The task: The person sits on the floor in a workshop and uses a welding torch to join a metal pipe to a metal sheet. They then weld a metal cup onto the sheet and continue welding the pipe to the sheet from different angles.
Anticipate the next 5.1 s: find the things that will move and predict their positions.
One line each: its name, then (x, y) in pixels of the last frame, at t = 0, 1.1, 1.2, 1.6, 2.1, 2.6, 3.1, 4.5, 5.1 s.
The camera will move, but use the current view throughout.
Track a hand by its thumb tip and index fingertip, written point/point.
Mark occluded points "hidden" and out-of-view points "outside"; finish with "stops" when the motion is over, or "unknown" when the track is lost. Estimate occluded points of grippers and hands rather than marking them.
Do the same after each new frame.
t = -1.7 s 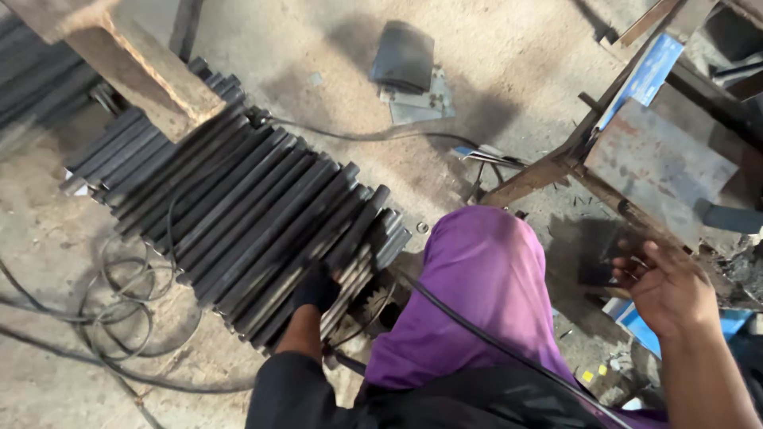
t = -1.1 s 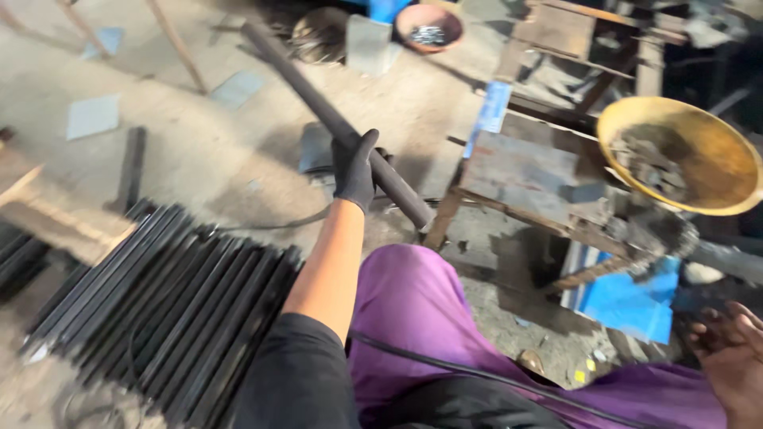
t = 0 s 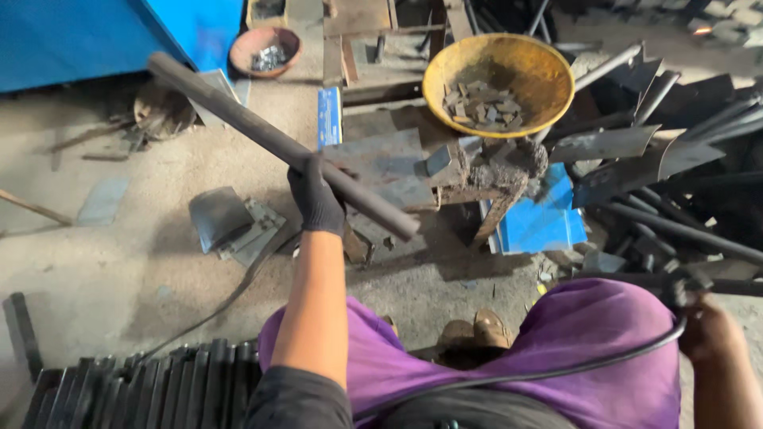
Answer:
dark metal pipe with red mark: (284, 147) (286, 171) (279, 174) (284, 174) (291, 177) (261, 142) (289, 131) (296, 133) (297, 132)
welding electrode holder with cable: (684, 290) (455, 171) (474, 165) (482, 166) (478, 169) (512, 157) (479, 181) stops
left hand: (318, 156)/(313, 155) (338, 166)/(330, 158) (339, 169)/(326, 160) (340, 173)/(324, 163) (339, 172)/(324, 164) (336, 147)/(310, 140) (360, 148)/(335, 136) (366, 149)/(336, 138) (367, 150)/(336, 139)
right hand: (695, 295)/(680, 282) (475, 171)/(470, 162) (484, 168)/(474, 167) (498, 166)/(478, 170) (479, 177)/(467, 166) (490, 188)/(525, 150) (465, 213)/(492, 172) stops

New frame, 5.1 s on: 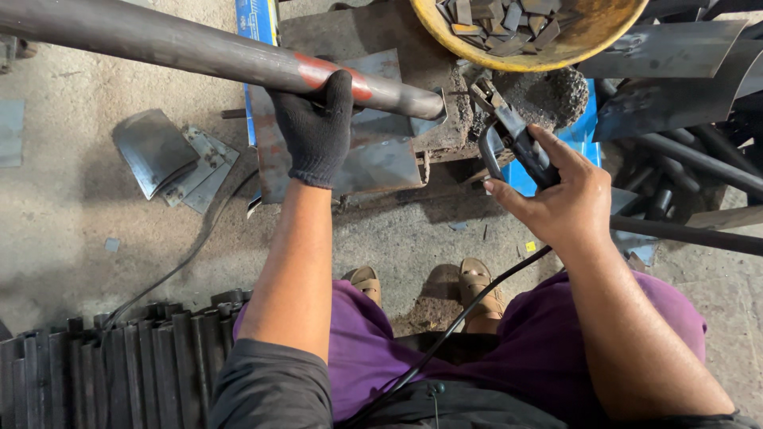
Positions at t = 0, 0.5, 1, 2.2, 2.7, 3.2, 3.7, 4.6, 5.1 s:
dark metal pipe with red mark: (229, 56) (232, 60) (233, 60) (236, 50) (235, 47) (241, 51) (243, 57) stops
right hand: (493, 189)/(537, 127) (487, 192)/(530, 129) (484, 193)/(526, 131) (486, 190)/(516, 132) (486, 184)/(529, 125) (485, 189)/(525, 132) (489, 185)/(532, 124) stops

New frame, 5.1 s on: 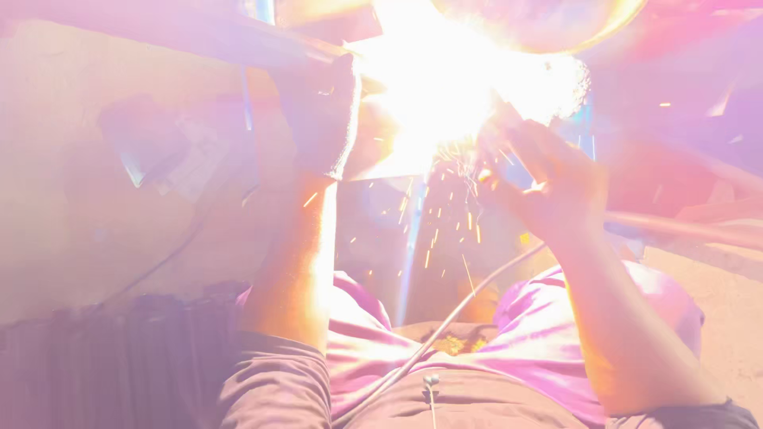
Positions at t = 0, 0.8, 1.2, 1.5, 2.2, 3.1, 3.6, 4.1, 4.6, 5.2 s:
dark metal pipe with red mark: (241, 40) (232, 40) (236, 39) (246, 34) (249, 36) (249, 38) (208, 55) (187, 61) outside (198, 41)
welding electrode holder with cable: (510, 133) (485, 165) (463, 176) (462, 169) (463, 163) (460, 172) (575, 104) (531, 119) (486, 148) (459, 155)
rusty metal sheet with bracket: (366, 119) (366, 119) (366, 119) (366, 119) (366, 119) (366, 119) (350, 121) (342, 125) (326, 9) (411, 15)
left hand: (351, 60)/(298, 40) (334, 58)/(282, 38) (338, 57)/(279, 37) (339, 55)/(279, 33) (339, 50)/(283, 31) (337, 54)/(285, 35) (310, 45)/(256, 51) (298, 41)/(255, 47) (441, 60)/(417, 12) (346, 79)/(316, 62)
right hand: (494, 173)/(534, 117) (501, 196)/(505, 153) (478, 208)/(472, 175) (475, 200)/(471, 167) (477, 189)/(474, 158) (483, 188)/(478, 162) (589, 127)/(579, 99) (546, 147)/(543, 113) (469, 192)/(503, 137) (442, 202)/(476, 148)

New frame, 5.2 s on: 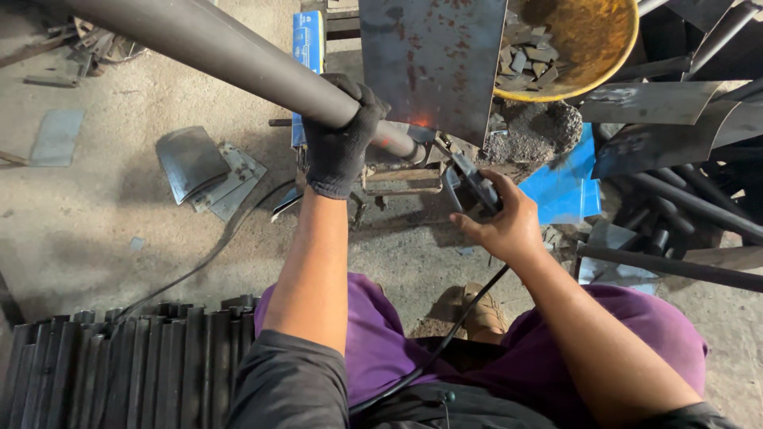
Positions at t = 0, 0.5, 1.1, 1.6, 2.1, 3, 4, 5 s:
dark metal pipe with red mark: (268, 74) (281, 73) (286, 78) (287, 78) (287, 79) (275, 79) (394, 141) (424, 239)
welding electrode holder with cable: (470, 179) (465, 185) (462, 185) (464, 180) (460, 186) (591, 143) hidden hidden
rusty metal sheet with bracket: (432, 60) (428, 67) (427, 71) (426, 74) (426, 73) (443, 75) (501, 221) (408, 223)
left hand: (378, 107)/(355, 93) (375, 88)/(358, 88) (380, 92)/(359, 92) (380, 107)/(354, 90) (379, 100)/(357, 93) (386, 116)/(363, 96) (419, 147)/(409, 128) (429, 257)/(430, 261)
right hand: (454, 219)/(485, 173) (449, 214)/(480, 174) (446, 219)/(476, 176) (449, 217)/(481, 172) (446, 220)/(475, 173) (622, 174)/(587, 149) (699, 311)/(695, 317) (491, 261)/(488, 242)

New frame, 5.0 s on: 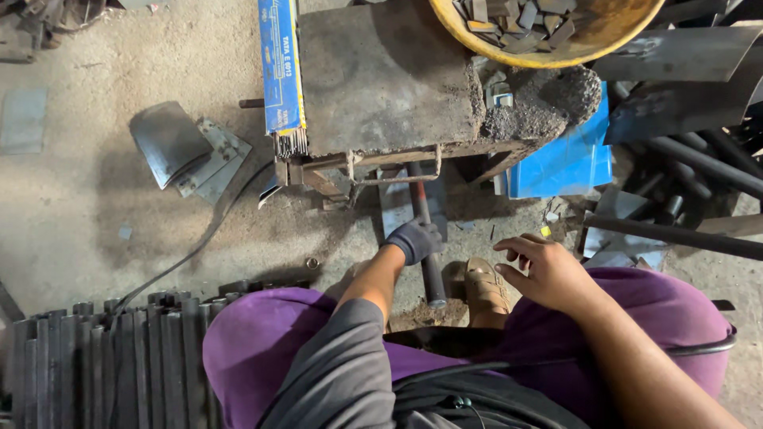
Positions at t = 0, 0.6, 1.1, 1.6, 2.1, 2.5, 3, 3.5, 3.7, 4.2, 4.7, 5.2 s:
dark metal pipe with red mark: (424, 232) (427, 234) (427, 234) (427, 234) (424, 219) (426, 202) (429, 219) (424, 218) (426, 213) stops
rusty metal sheet with bracket: (408, 210) (413, 214) (413, 214) (413, 214) (409, 210) (407, 201) (413, 220) (412, 226) (413, 224) (422, 235) stops
left hand: (431, 246)/(433, 250) (438, 265)/(420, 254) (454, 274)/(435, 266) (456, 273)/(437, 265) (447, 249)/(429, 241) (445, 214)/(442, 216) (463, 291)/(452, 237) (443, 333)/(470, 294) (444, 331)/(474, 290) (449, 286)/(437, 227) (384, 226)/(345, 192) (400, 257)/(391, 241)
right hand: (499, 270)/(496, 247) (491, 264)/(490, 238) (506, 251)/(510, 228) (507, 243)/(514, 209) (510, 239)/(519, 203) (511, 239)/(520, 203) (511, 237)/(520, 205) (521, 239)/(529, 207) (521, 239)/(530, 208) (520, 240)/(529, 209) (523, 240)/(535, 207) (549, 245)/(558, 215)

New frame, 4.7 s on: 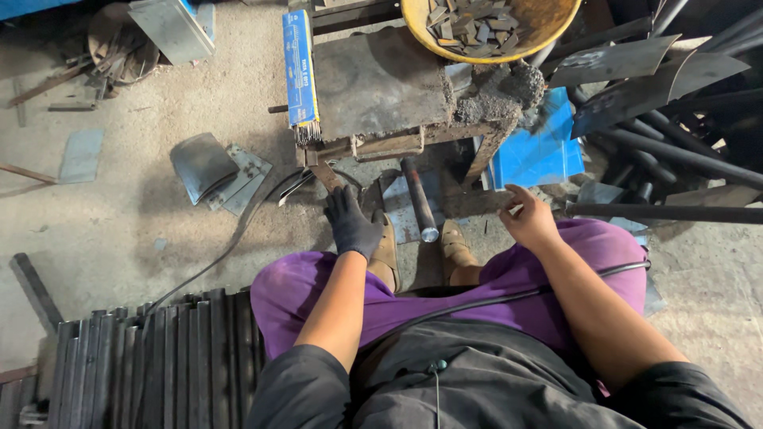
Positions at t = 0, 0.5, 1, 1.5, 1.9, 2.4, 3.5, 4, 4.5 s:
dark metal pipe with red mark: (418, 199) (418, 199) (419, 207) (415, 201) (399, 178) (382, 106) (395, 86) (385, 66) (441, 79)
rusty metal sheet with bracket: (408, 209) (408, 209) (403, 193) (407, 197) (465, 227) (507, 289) (397, 214) (368, 155) (357, 140)
shiny round metal cap: (429, 235) (429, 235) (429, 248) (424, 232) (410, 159) outside (436, 93) (426, 71) (515, 100)
left hand: (380, 213)/(345, 185) (397, 247)/(388, 235) (423, 238)/(434, 222) (420, 221)/(426, 214) (413, 175)/(410, 174) (412, 59)/(382, 21) (420, 113)/(426, 39) (334, 152)/(331, 153) (347, 134)/(345, 138)
right hand: (499, 212)/(506, 184) (516, 205)/(520, 180) (507, 212)/(512, 187) (503, 218)/(503, 190) (529, 190)/(533, 176) (538, 182)/(542, 170) outside unknown

